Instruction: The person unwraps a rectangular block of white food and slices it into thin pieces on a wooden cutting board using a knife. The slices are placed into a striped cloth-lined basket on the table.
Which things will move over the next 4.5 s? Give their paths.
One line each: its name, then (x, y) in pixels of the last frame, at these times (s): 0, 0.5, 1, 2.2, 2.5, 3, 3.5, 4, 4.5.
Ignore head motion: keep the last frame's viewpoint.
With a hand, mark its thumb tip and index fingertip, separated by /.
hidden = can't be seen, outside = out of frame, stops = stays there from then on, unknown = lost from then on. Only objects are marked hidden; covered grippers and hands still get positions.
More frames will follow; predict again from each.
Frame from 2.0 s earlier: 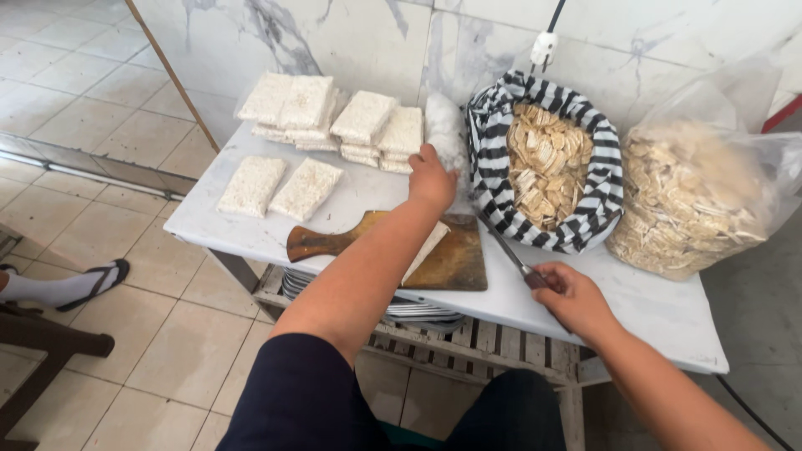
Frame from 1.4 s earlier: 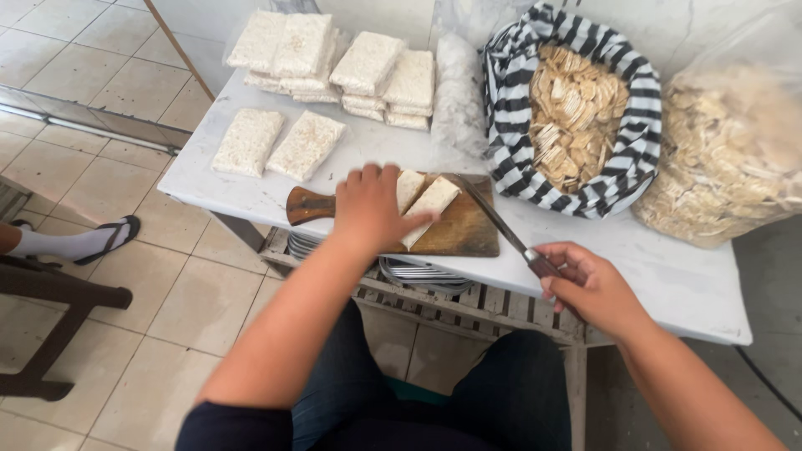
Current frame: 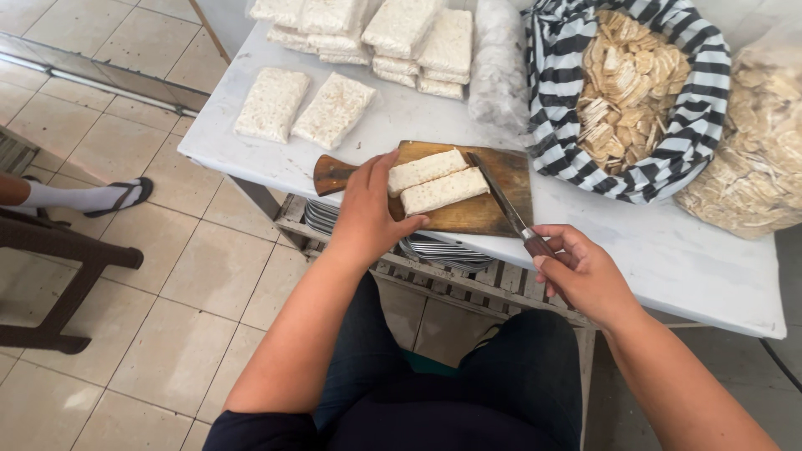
knife with wooden handle: (519, 225) (507, 223) (508, 219) (525, 241) (522, 240) (521, 237) (513, 225) (506, 218) (496, 224)
halved white tempeh block: (437, 182) (431, 181) (429, 176) (429, 176) (429, 176) (429, 176) (429, 176) (430, 179) (422, 178)
left hand: (424, 222)/(393, 150) (412, 215)/(391, 157) (340, 150)/(351, 140) (283, 223)/(279, 226) (272, 237)/(263, 242) (294, 226)/(287, 226) (418, 222)/(385, 160) (423, 215)/(398, 155) (412, 216)/(394, 153)
right hand: (537, 261)/(531, 233) (524, 261)/(518, 232) (526, 258)/(522, 228) (546, 285)/(540, 252) (543, 283)/(537, 251) (543, 281)/(535, 251) (533, 269)/(529, 240) (524, 253)/(516, 225) (512, 260)/(506, 233)

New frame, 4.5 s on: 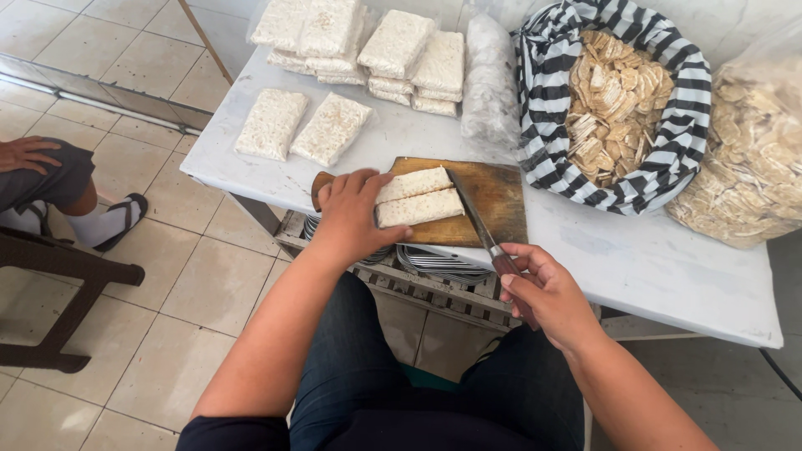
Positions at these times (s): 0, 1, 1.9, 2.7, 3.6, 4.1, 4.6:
knife with wooden handle: (489, 242) (475, 242) (472, 244) (472, 242) (473, 241) (468, 242) (474, 254)
left hand: (407, 235)/(389, 175) (434, 224)/(414, 176) (431, 223)/(414, 176) (430, 222)/(411, 175) (439, 213)/(434, 181) stops
right hand: (505, 277)/(499, 250) (488, 281)/(485, 252) (482, 280)/(478, 259) (490, 276)/(484, 264) (493, 280)/(491, 267) (484, 281)/(486, 271) (497, 300)/(497, 291)

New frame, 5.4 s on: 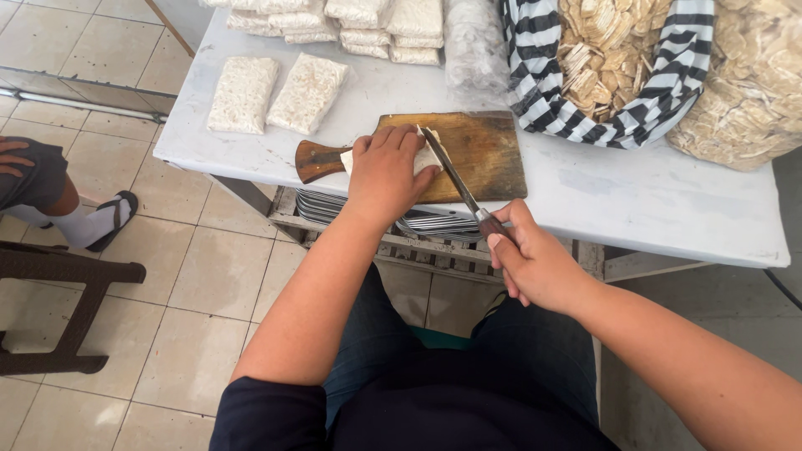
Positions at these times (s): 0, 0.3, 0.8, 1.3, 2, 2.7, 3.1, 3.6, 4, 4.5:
knife with wooden handle: (471, 203) (453, 183) (472, 212) (476, 202) (461, 199) (475, 194) (477, 205) (484, 195) (477, 204) (465, 193)
right hand: (491, 242)/(492, 231) (468, 211)/(471, 205) (493, 249)/(493, 240) (495, 241)/(494, 230) (476, 224)/(475, 217) (494, 224)/(495, 218) (500, 234)/(500, 231) (499, 225)/(498, 214) (500, 231)/(499, 229) (483, 218)/(485, 217)

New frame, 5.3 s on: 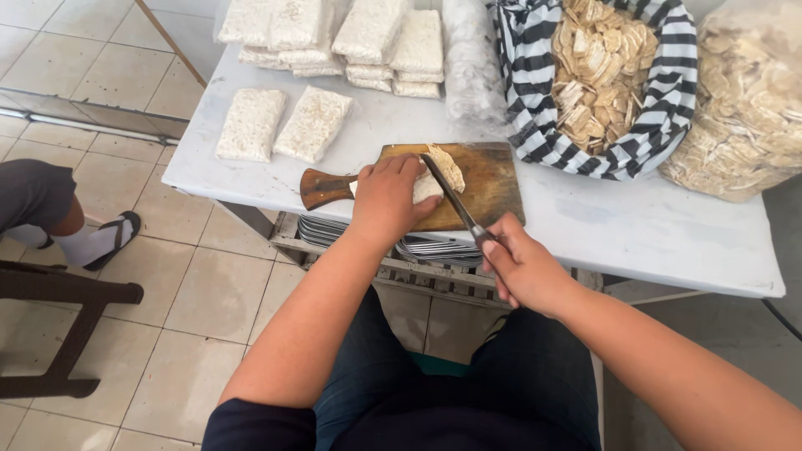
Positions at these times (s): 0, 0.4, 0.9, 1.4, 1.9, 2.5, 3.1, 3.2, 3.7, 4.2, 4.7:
knife with wooden handle: (469, 222) (475, 232) (463, 220) (470, 219) (468, 226) (480, 249) (469, 229) (463, 222) (482, 254) (469, 229) (464, 226)
right hand: (485, 244)/(490, 243) (494, 260)/(496, 260) (478, 244)/(482, 244) (488, 244)/(489, 244) (486, 257)/(490, 254) (499, 279)/(502, 277) (487, 257)/(489, 256) (480, 250)/(483, 248) (503, 284)/(505, 283) (489, 259)/(491, 257) (479, 251)/(482, 251)

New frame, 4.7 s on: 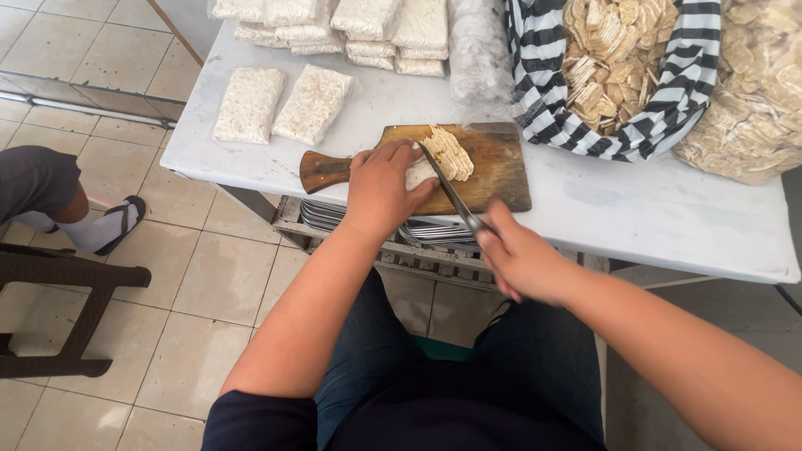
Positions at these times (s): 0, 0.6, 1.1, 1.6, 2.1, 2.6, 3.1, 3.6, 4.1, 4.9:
knife with wooden handle: (465, 212) (478, 225) (450, 194) (496, 249) (467, 218) (474, 235) (469, 221) (447, 201) (478, 236) (465, 237)
right hand: (480, 237)/(484, 237) (500, 258)/(503, 257) (462, 220)/(468, 219) (519, 280)/(525, 282) (487, 250)/(490, 249) (494, 263)/(497, 264) (489, 254)/(492, 252) (459, 225)/(463, 225) (500, 271)/(501, 269) (484, 265)/(487, 265)

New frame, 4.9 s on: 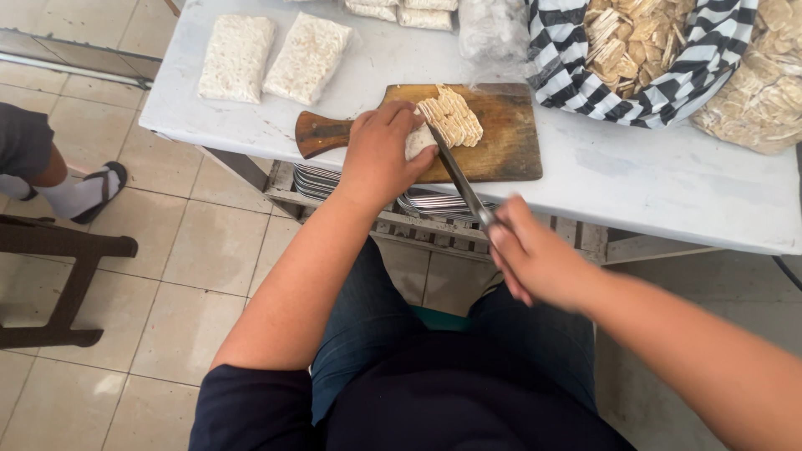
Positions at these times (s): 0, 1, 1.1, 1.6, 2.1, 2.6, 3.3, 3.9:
knife with wooden handle: (475, 204) (448, 164) (462, 184) (483, 199) (453, 165) (466, 186) (480, 181) (486, 180)
halved white tempeh block: (399, 139) (398, 139) (398, 140) (402, 141) (398, 138) (401, 137) (414, 131) (420, 133)
left hand: (431, 151)/(420, 121) (429, 151)/(418, 122) (429, 151)/(416, 121) (430, 151)/(417, 121) (430, 151)/(419, 120) (430, 153)/(418, 121) (440, 151)/(435, 104) (382, 92)/(379, 73)
right hand: (495, 235)/(498, 235) (463, 190)/(469, 187) (477, 210)/(483, 210) (504, 235)/(506, 232) (466, 191)/(469, 188) (482, 215)/(486, 214) (500, 207)/(494, 209) (510, 206)/(499, 206)

